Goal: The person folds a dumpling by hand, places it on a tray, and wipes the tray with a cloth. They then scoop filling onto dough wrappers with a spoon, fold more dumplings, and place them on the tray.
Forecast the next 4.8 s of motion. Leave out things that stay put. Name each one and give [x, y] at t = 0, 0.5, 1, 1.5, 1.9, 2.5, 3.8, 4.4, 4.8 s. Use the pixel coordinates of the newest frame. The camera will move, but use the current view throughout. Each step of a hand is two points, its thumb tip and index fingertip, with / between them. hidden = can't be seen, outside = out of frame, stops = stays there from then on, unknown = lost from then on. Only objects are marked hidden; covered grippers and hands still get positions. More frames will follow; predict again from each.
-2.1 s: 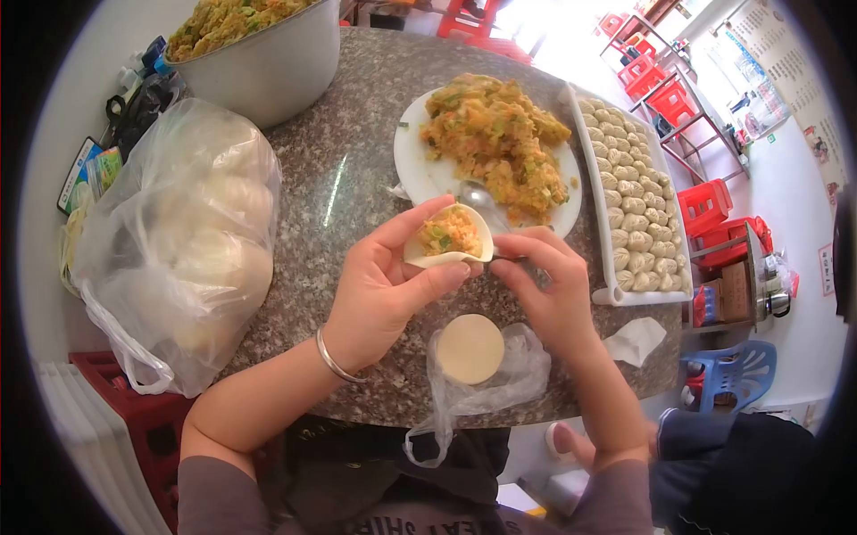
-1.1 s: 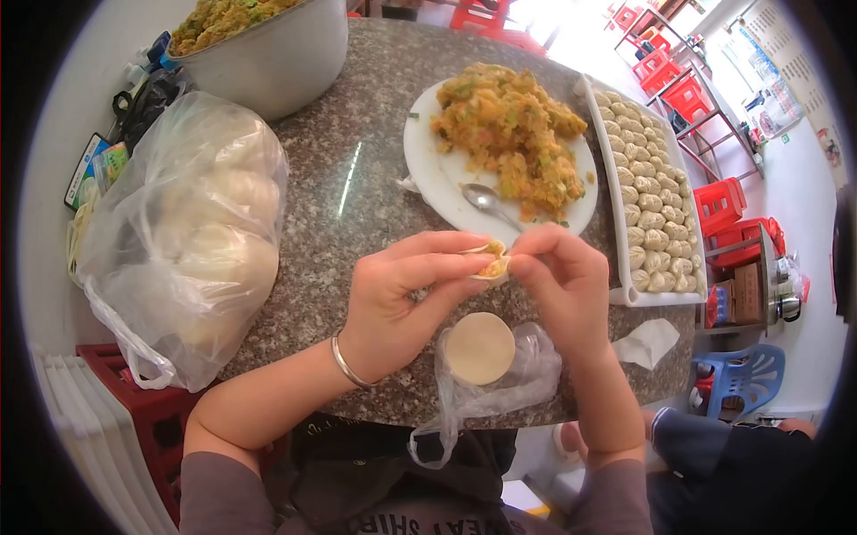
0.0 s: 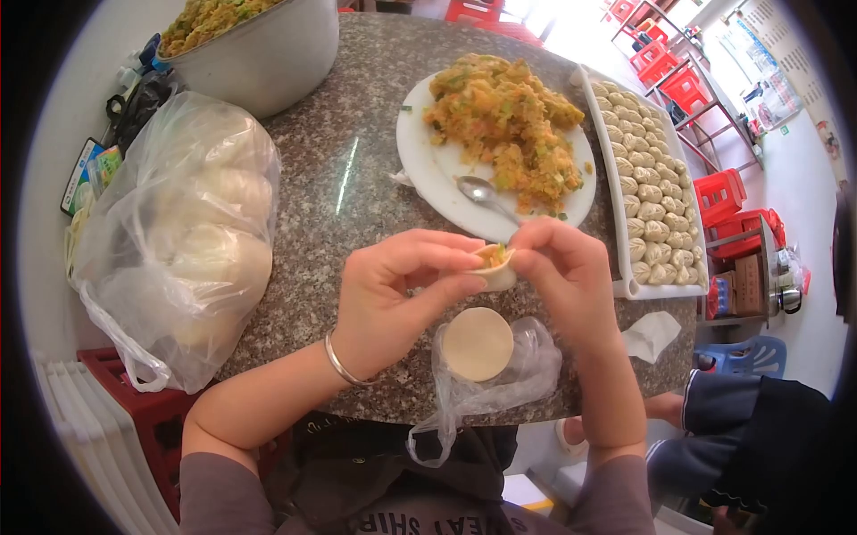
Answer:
left hand: [475, 284]/[475, 265] [473, 280]/[477, 258] [473, 276]/[474, 253] [472, 274]/[464, 261] [476, 285]/[478, 268] [467, 285]/[478, 269] [465, 265]/[470, 251] [475, 273]/[485, 252] [465, 249]/[499, 255]

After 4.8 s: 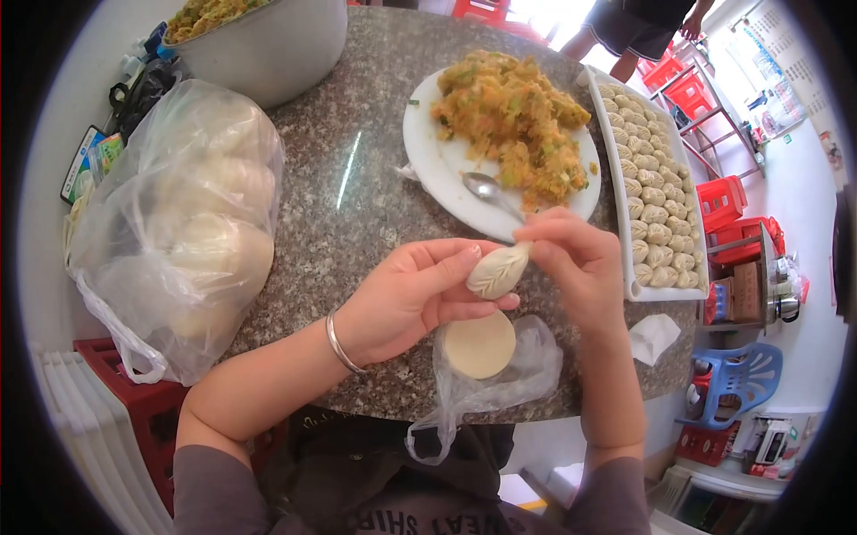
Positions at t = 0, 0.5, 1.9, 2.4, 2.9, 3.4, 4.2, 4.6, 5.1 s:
dumpling with vegetable filling: [498, 272] [574, 210] hidden hidden hidden hidden hidden hidden hidden
round dough wrapper / dumpling: [479, 342] [479, 342] [483, 281] [470, 275] [457, 243] [452, 248] [483, 243] [478, 241] [473, 257]
metal spoon: [512, 207] [512, 207] [546, 195] [552, 211] [558, 222] [527, 234] [531, 209] stops
left hand: [471, 245]/[505, 252] [493, 288]/[503, 252] [472, 267]/[491, 257] [463, 268]/[479, 261] [428, 212]/[465, 218] [425, 214]/[459, 220] [476, 276]/[478, 233] [474, 266]/[480, 239] [474, 267]/[472, 238]
right hand: [528, 248]/[521, 237] [558, 242]/[562, 191] [571, 249]/[564, 220] [580, 255]/[574, 225] [587, 279]/[581, 250] [553, 305]/[548, 271] [511, 245]/[504, 233] [502, 255]/[506, 246] [504, 262]/[511, 255]

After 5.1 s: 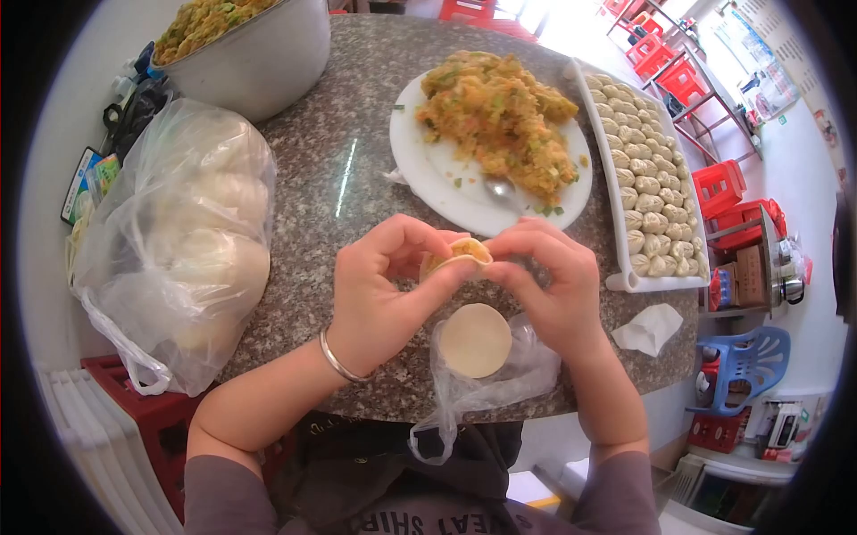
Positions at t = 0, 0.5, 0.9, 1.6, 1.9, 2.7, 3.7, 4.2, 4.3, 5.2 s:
round dough wrapper / dumpling: [462, 257] [467, 266] [488, 268] [488, 274] [489, 267] [492, 275] [480, 272] [469, 273] [467, 279] [484, 255]
left hand: [462, 267]/[459, 238] [465, 281]/[465, 260] [469, 288]/[474, 263] [469, 284]/[472, 267] [468, 272]/[470, 260] [466, 281]/[474, 262] [470, 273]/[473, 253] [460, 259]/[467, 245] [461, 258]/[464, 248] [466, 264]/[477, 221]
right hand: [493, 260]/[499, 253] [495, 263]/[502, 255] [501, 263]/[507, 256] [498, 264]/[504, 258] [502, 260]/[509, 256] [500, 264]/[505, 260] [493, 258]/[497, 258] [477, 264]/[488, 256] [477, 264]/[489, 259] [479, 290]/[478, 237]

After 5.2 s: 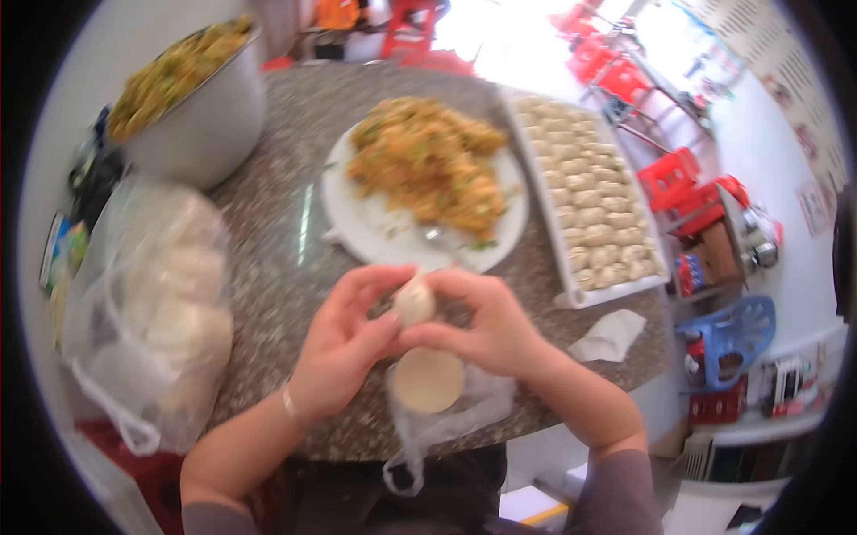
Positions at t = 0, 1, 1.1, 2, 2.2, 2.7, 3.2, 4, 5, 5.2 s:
round dough wrapper / dumpling: [428, 379] [428, 379] [427, 377] [426, 358] [411, 324] [402, 313] [378, 285] [378, 289] stops
metal spoon: [453, 259] [453, 259] [453, 259] [458, 234] [437, 248] [427, 222] [408, 295] [437, 271] [426, 289] [445, 290]
left hand: [397, 314]/[405, 272] [424, 355]/[420, 343] [423, 357]/[420, 347] [414, 332]/[413, 317] [394, 304]/[406, 295] [374, 299]/[401, 293] [331, 261]/[383, 258] [338, 261]/[382, 260] [337, 265]/[383, 268] [331, 264]/[378, 261]
right hand: [415, 335]/[408, 286] [593, 143]/[585, 132] [560, 189]/[549, 172] [495, 273]/[487, 251] [474, 275]/[465, 254] [468, 249]/[458, 230] [466, 332]/[448, 304] [481, 317]/[468, 290] [471, 343]/[455, 315] [488, 351]/[467, 321]

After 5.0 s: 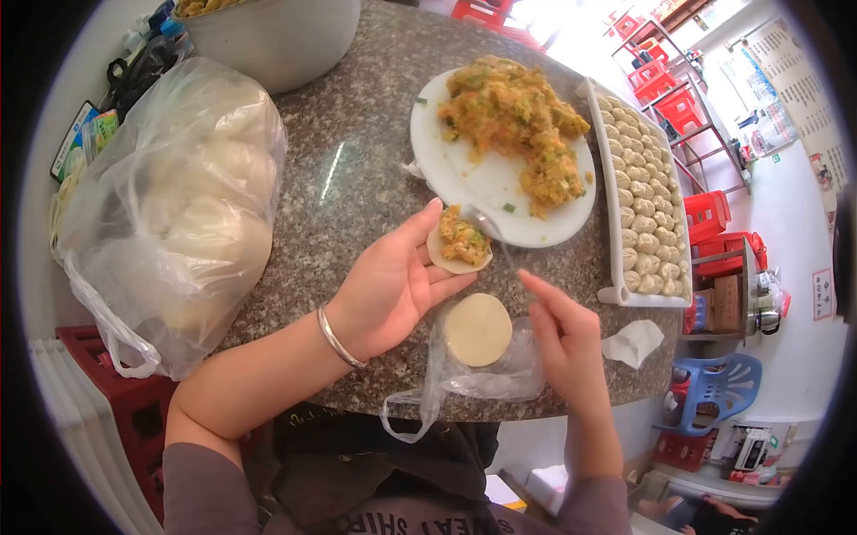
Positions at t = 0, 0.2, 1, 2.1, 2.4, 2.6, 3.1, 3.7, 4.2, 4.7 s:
round dough wrapper / dumpling: [459, 242] [459, 242] [482, 230] [503, 256] [500, 259] [506, 258] [494, 255] [493, 260] [496, 262] [503, 269]
metal spoon: [503, 247] [523, 252] [528, 216] stops
left hand: [428, 199]/[465, 215] [425, 195]/[464, 207] [480, 249]/[482, 194] [488, 275]/[494, 256] [493, 286]/[495, 265] [486, 275]/[476, 247] [478, 271]/[477, 255] [487, 278]/[488, 261] [480, 274]/[483, 249] [488, 275]/[490, 258]
right hand: [533, 312]/[523, 280] [549, 323]/[536, 289] [508, 260]/[505, 236] [517, 264]/[522, 255] [522, 259]/[528, 253] [523, 265]/[533, 261] [507, 271]/[514, 261] [512, 266]/[520, 260] stops

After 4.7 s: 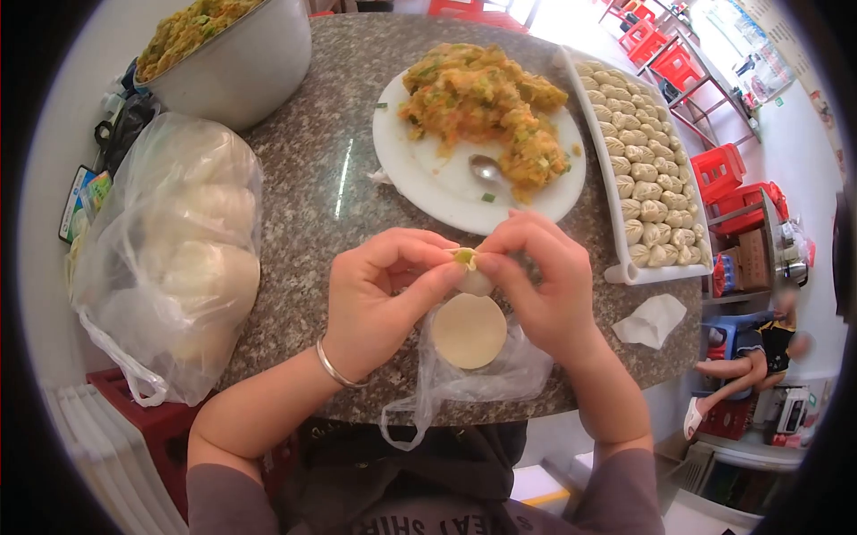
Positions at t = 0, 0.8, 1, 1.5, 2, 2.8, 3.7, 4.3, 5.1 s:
round dough wrapper / dumpling: [469, 269] [468, 274] [459, 270] [471, 285] [475, 283] [461, 275] [471, 260] [677, 98] [669, 101]
left hand: [454, 277]/[455, 259] [454, 282]/[455, 264] [452, 272]/[449, 257] [439, 270]/[443, 267] [451, 282]/[461, 267] [451, 265]/[455, 253] [446, 259]/[474, 246] [468, 336]/[477, 299] [471, 326]/[476, 298]
right hand: [484, 262]/[491, 257] [479, 269]/[488, 258] [476, 268]/[484, 259] [487, 271]/[497, 269] [482, 272]/[488, 265] [473, 262]/[478, 256] [489, 254]/[494, 217] [677, 97]/[678, 86] [670, 99]/[665, 93]

